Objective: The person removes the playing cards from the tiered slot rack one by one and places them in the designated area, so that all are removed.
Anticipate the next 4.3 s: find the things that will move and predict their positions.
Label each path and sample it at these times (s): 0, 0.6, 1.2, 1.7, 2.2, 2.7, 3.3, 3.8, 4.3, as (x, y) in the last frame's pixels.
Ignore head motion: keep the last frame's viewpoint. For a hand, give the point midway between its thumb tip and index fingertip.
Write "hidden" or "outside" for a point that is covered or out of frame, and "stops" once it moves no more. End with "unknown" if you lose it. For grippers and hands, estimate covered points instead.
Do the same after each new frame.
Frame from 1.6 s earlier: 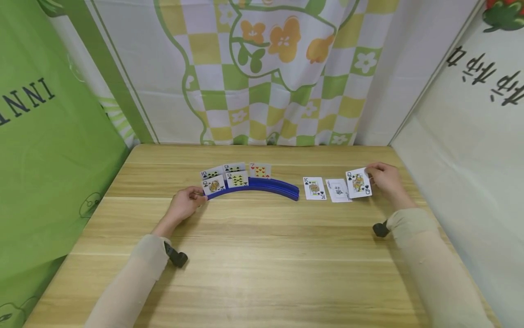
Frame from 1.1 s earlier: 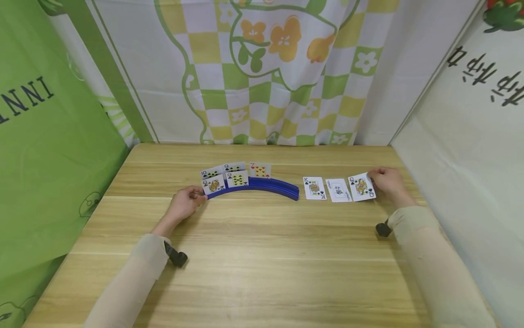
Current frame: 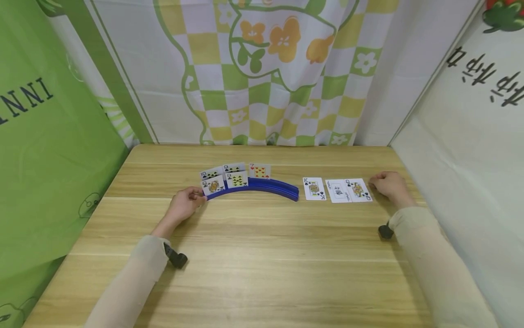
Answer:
right hand: (372, 181) (366, 177) (356, 175) (348, 173) (338, 172) (325, 172) (315, 173) (305, 173) (299, 172)

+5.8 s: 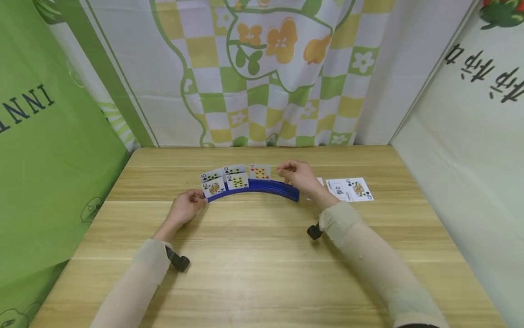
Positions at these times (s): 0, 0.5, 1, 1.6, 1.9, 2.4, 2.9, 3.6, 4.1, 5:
seven of hearts playing card: (260, 173) (260, 173) (260, 173) (261, 173) (264, 172) (270, 174) (279, 178) (294, 184) (302, 188) (313, 198)
right hand: (281, 170) (277, 168) (273, 168) (274, 167) (277, 165) (283, 166) (292, 167) (306, 173) (314, 176) (325, 185)

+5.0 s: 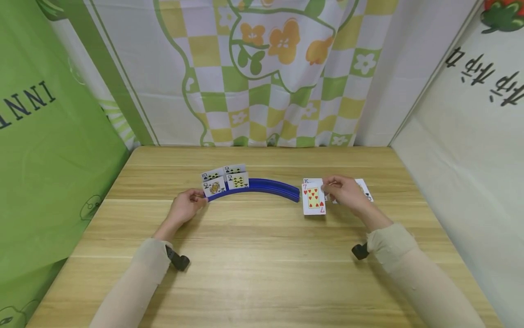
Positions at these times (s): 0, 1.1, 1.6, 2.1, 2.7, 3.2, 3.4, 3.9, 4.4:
seven of hearts playing card: (314, 199) (320, 213) stops
right hand: (325, 186) (330, 201) (332, 204) (333, 203) (328, 196) (318, 190) (314, 188) (301, 185) (288, 184)

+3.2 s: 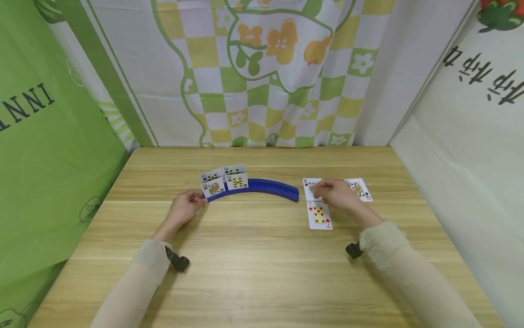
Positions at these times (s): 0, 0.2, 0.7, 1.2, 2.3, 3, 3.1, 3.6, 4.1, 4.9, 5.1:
right hand: (317, 190) (313, 188) (300, 185) (287, 184) (270, 178) (263, 178) (262, 178) (257, 177) (253, 176) stops

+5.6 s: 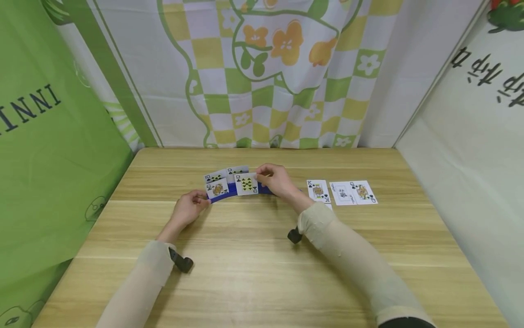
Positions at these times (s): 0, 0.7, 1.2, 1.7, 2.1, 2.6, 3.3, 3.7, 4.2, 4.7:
nine of clubs playing card: (246, 184) (256, 190) (266, 192) (278, 194) (286, 196) (298, 198) (313, 202) (321, 204) (335, 207) (344, 210)
right hand: (258, 175) (267, 179) (277, 179) (288, 181) (297, 183) (308, 185) (324, 188) (333, 189) (346, 192) (353, 195)

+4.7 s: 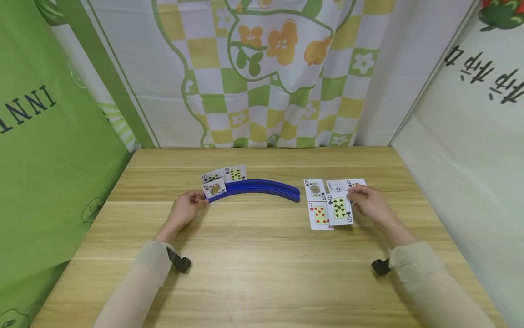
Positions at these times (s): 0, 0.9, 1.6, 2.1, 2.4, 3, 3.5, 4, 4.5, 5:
right hand: (349, 193) (355, 204) (349, 197) (335, 192) (323, 187) (306, 184) (297, 182) (287, 179) (277, 176) (269, 173)

